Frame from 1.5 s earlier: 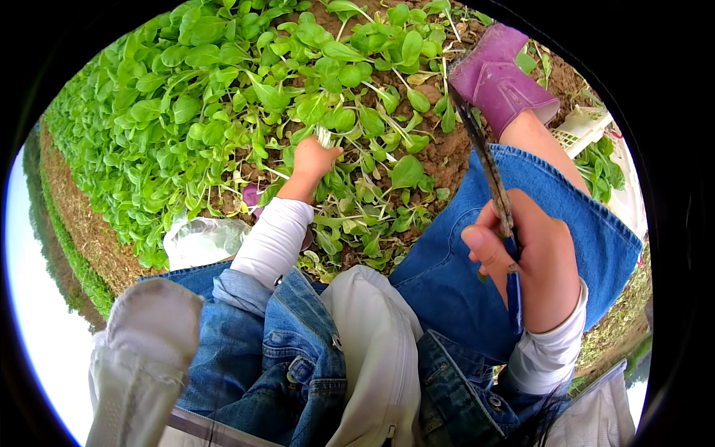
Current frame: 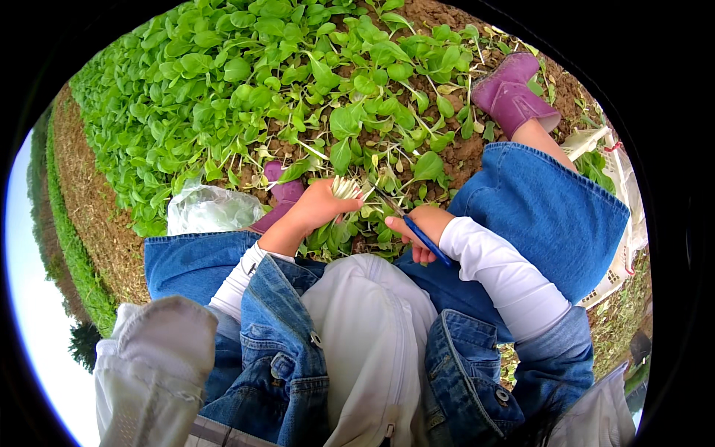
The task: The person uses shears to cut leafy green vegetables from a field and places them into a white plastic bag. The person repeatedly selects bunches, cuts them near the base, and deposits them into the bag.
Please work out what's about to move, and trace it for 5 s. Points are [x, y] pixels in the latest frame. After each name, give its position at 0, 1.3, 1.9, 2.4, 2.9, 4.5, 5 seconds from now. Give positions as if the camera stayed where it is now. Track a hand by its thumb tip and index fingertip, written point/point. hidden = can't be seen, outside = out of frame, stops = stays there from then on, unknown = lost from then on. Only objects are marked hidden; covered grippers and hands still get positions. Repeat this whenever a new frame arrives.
blue-handled scissors: [407, 220] [492, 158] [480, 162] [448, 173] [407, 215] [429, 180] [424, 184]
large bunch of leafy greens: [344, 201] [386, 165] [367, 145] [365, 143] [348, 194] [351, 151] [367, 154]
left hand: [362, 203]/[359, 200] [396, 170]/[392, 166] [382, 151]/[371, 156] [379, 150]/[372, 157] [364, 194]/[360, 197] [364, 152]/[358, 150] [379, 162]/[365, 167]
right hand: [385, 219]/[409, 245] [464, 171]/[486, 179] [455, 176]/[486, 185] [429, 176]/[452, 197] [388, 215]/[410, 245] [415, 188]/[445, 199] [415, 194]/[444, 200]

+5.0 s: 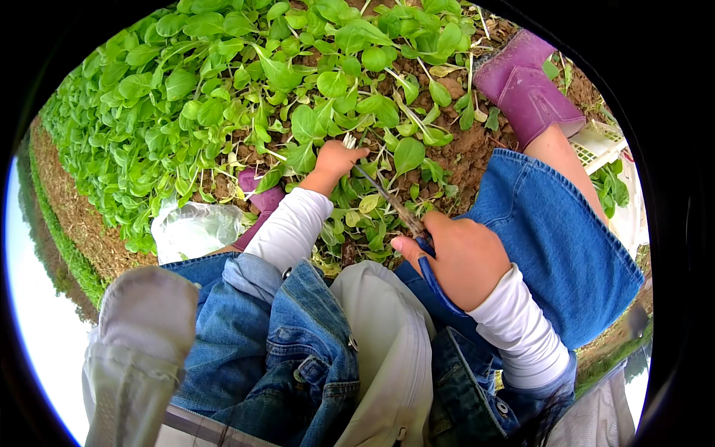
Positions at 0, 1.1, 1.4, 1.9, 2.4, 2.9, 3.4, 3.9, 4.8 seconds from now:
blue-handled scissors: [413, 227] [399, 256] [395, 258] [397, 250] [403, 227] [402, 212] [434, 194] [403, 236] [409, 244]
large bunch of leafy greens: [349, 148] [308, 218] [314, 225] [322, 220] [317, 224] [336, 227] [302, 205] [267, 210] [308, 189]
left hand: [363, 155]/[348, 161] [336, 203]/[337, 204] [343, 216]/[337, 214] [346, 215]/[341, 213] [314, 191]/[324, 183] [327, 186]/[343, 183] [277, 174]/[294, 169] [227, 183]/[237, 183] [271, 173]/[292, 160]
right hand: [401, 244]/[437, 243] [375, 267]/[408, 281] [374, 266]/[411, 289] [378, 260]/[410, 273] [376, 232]/[390, 241] [365, 225]/[383, 205] [383, 206]/[408, 203] [359, 248]/[378, 229] [358, 249]/[380, 238]

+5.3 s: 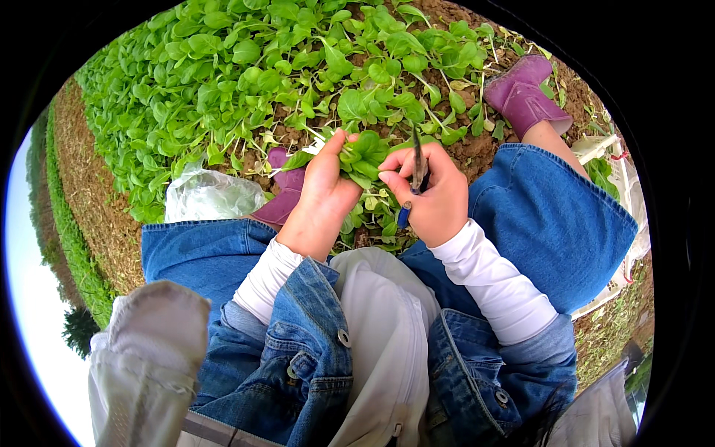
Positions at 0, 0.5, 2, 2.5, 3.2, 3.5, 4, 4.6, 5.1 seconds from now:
blue-handled scissors: [417, 173] [430, 162] [439, 174] [433, 177] [432, 183] [430, 184] [433, 186] [429, 189] [426, 188]
large bunch of leafy greens: [353, 154] [303, 135] [209, 243] [206, 240] stops
left hand: [338, 131]/[352, 133] [269, 100]/[278, 100] [222, 246]/[222, 243] [216, 242]/[216, 243] [216, 241]/[218, 237] [216, 238]/[222, 227] [214, 237]/[219, 221] stops
right hand: [387, 180]/[405, 170] [410, 174]/[416, 165] [426, 181]/[429, 177] [421, 183]/[424, 178] [423, 189]/[423, 185] [422, 190]/[423, 186] [425, 193]/[426, 188] [423, 196]/[422, 190] [419, 198]/[419, 192]

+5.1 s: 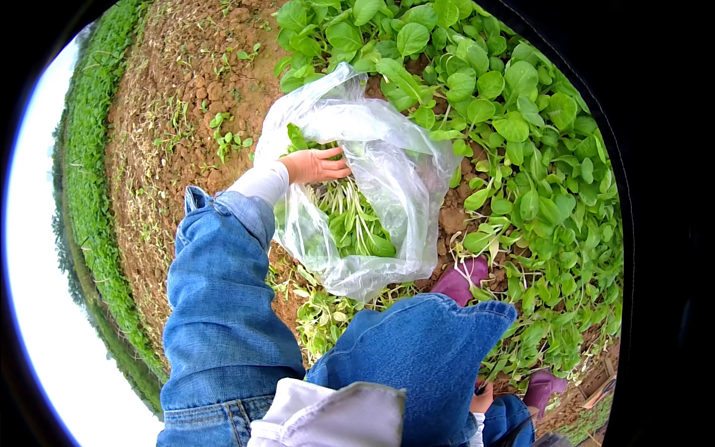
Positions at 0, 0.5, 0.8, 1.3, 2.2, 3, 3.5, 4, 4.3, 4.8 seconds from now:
blue-handled scissors: [480, 388] [489, 384] [516, 291] [462, 221] [484, 252] [498, 240] [500, 238] [502, 243] [491, 242] [483, 242]
large bunch of leafy greens: [314, 154] [319, 158] [321, 156] [333, 155] [394, 146] [380, 147] [391, 146] [395, 146] [395, 169] [395, 169]
white plastic bag: [356, 186] [356, 186] [356, 186] [359, 185] [390, 186] [374, 190] [375, 189] [376, 188] [364, 193] [362, 190]
left hand: [324, 167]/[349, 168] [325, 166]/[332, 166] [325, 164]/[328, 165] [338, 162]/[348, 163] [431, 174]/[439, 169] [410, 161]/[372, 145] [419, 171]/[405, 146] [416, 183]/[400, 135] [318, 184]/[318, 180] [307, 177]/[305, 171]
right hand: [470, 384]/[476, 385] [483, 373]/[488, 376] [492, 287]/[502, 283] [439, 217]/[453, 219] [458, 241]/[476, 247] [473, 229]/[489, 234] [472, 228]/[488, 234] [474, 233]/[490, 238] [465, 236]/[480, 238] [455, 241]/[470, 242]

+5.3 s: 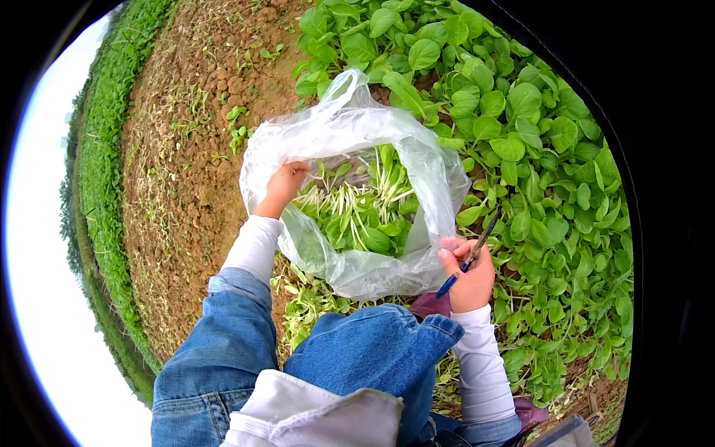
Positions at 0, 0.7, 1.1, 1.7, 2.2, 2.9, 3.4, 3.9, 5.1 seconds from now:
blue-handled scissors: [470, 258] [469, 259] [470, 261] [498, 323] outside outside outside outside [442, 403]
white plastic bag: [355, 192] [360, 197] [365, 201] [468, 255] stops
small bunch of leafy greens: hidden hidden hidden hidden hidden hidden [543, 352] [524, 387] [511, 372]
left hand: [304, 173]/[307, 170] [313, 181]/[307, 173] [334, 187]/[326, 182] [381, 188]/[377, 182] [355, 142]/[352, 135] [506, 379]/[510, 378] [529, 354]/[532, 351] [525, 385]/[527, 379] [508, 375]/[510, 368]
right hand: [445, 253]/[458, 255] [443, 254]/[457, 256] [446, 256]/[458, 257] [476, 314]/[487, 311] outside/[502, 443] outside outside outside [437, 409]/[432, 409]

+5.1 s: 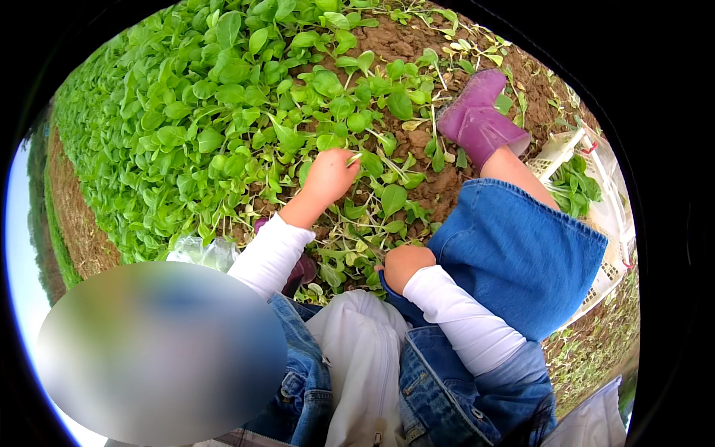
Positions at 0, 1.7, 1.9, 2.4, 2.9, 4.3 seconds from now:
blue-handled scissors: [380, 259] [384, 243] [376, 257] [374, 256] [380, 269] [365, 285]
small bunch of leafy greens: [357, 163] [314, 248] [312, 242] [325, 238] [333, 189] [350, 128]
left hand: [359, 167]/[354, 165] [331, 218]/[332, 226] [333, 232]/[333, 236] [342, 239]/[336, 240] [340, 193]/[338, 197] [347, 143]/[347, 144]
right hand: [380, 269]/[396, 269] [368, 240]/[379, 264] [360, 261]/[377, 278] [359, 259]/[377, 280] [381, 265]/[395, 265] [361, 274]/[381, 271]

